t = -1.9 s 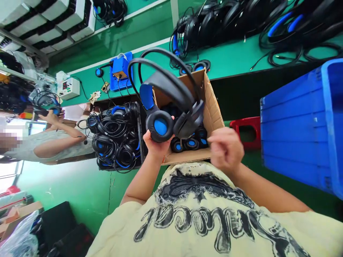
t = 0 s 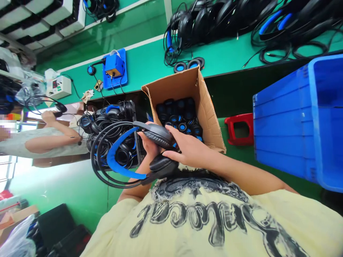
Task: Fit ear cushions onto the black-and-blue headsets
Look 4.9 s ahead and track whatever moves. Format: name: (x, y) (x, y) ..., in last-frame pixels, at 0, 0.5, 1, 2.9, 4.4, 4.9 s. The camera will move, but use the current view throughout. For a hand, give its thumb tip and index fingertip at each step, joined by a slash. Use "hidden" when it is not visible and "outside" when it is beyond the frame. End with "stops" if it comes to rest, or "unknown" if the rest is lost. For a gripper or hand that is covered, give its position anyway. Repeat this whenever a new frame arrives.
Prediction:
black-and-blue headset: (138, 153) (139, 150) (110, 169) outside (113, 151) (115, 148)
left hand: (136, 131)/(155, 126) (141, 130)/(158, 125) (111, 140)/(135, 130) unknown
right hand: (164, 154)/(162, 126) (163, 146)/(167, 133) (184, 150)/(183, 126) outside/(165, 236) (126, 145)/(125, 133) (132, 143)/(133, 134)

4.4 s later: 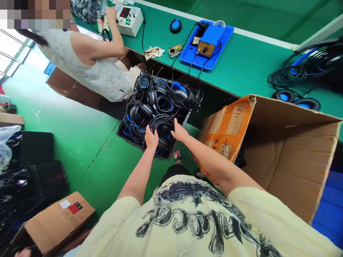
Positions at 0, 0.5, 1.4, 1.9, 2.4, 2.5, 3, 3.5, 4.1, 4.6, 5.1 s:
black-and-blue headset: hidden hidden hidden outside outside outside outside hidden hidden outside (267, 165)
left hand: (156, 130)/(148, 124) (162, 132)/(154, 125) (179, 127)/(171, 110) unknown
right hand: (172, 131)/(175, 118) (176, 132)/(180, 123) (331, 224)/(329, 212) outside outside outside outside unknown

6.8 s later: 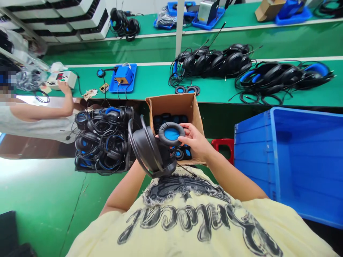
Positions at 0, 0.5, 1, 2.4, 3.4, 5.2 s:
black-and-blue headset: (162, 141) (175, 134) (194, 135) (203, 138) (201, 139) (142, 147)
black-and-blue ear cushion: (171, 133) (169, 143) (174, 145) (182, 147) (182, 147) (173, 143)
right hand: (178, 139)/(179, 127) (175, 150)/(172, 130) (174, 146)/(176, 136) (183, 145)/(190, 148) (184, 143)/(191, 147) (175, 159)/(177, 136)

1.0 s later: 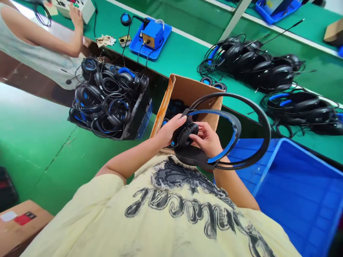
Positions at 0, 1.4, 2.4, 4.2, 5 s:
black-and-blue headset: (217, 132) (222, 138) (219, 138) (159, 122) (197, 121)
black-and-blue ear cushion: (188, 134) (192, 139) (191, 138) (191, 131) (183, 129)
left hand: (185, 117)/(191, 119) (190, 117)/(193, 129) (193, 117)/(192, 130) (176, 126)/(186, 129) (187, 127)/(186, 122)
right hand: (189, 134)/(193, 125) (195, 137)/(199, 142) (196, 136)/(201, 142) (187, 148)/(199, 127) (196, 137)/(197, 127)

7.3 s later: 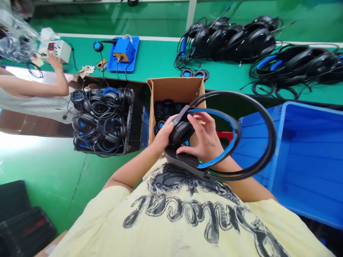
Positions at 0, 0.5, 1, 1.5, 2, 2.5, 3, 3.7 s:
black-and-blue ear cushion: (182, 133) (186, 139) (188, 138) (188, 149) (186, 136) (186, 137) (186, 133) (188, 136)
left hand: (172, 120)/(182, 116) (181, 133)/(189, 126) (184, 134)/(187, 126) (182, 131)/(187, 127) (181, 124)/(190, 126) (180, 122)/(188, 130) (183, 119)/(189, 126) (186, 118)/(194, 127)
right hand: (177, 151)/(186, 116) (182, 158)/(190, 126) (179, 147)/(190, 130) (183, 152)/(185, 140) (185, 151)/(184, 135) (189, 145)/(176, 143) (182, 150)/(186, 135) (183, 151)/(192, 124)

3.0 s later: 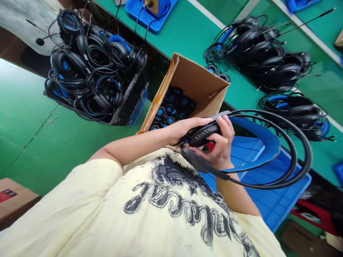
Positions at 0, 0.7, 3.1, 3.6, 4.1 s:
black-and-blue headset: (241, 148) (240, 150) (230, 179) (224, 166) (254, 167)
black-and-blue ear cushion: (204, 133) (203, 137) (207, 140) (204, 135) (210, 132)
left hand: (210, 119)/(211, 128) (218, 120)/(218, 132) (207, 138)/(207, 127) (206, 128)/(199, 122) (203, 136)/(196, 129)
right hand: (190, 149)/(204, 137) (187, 148)/(217, 128) (217, 140)/(203, 128) unknown

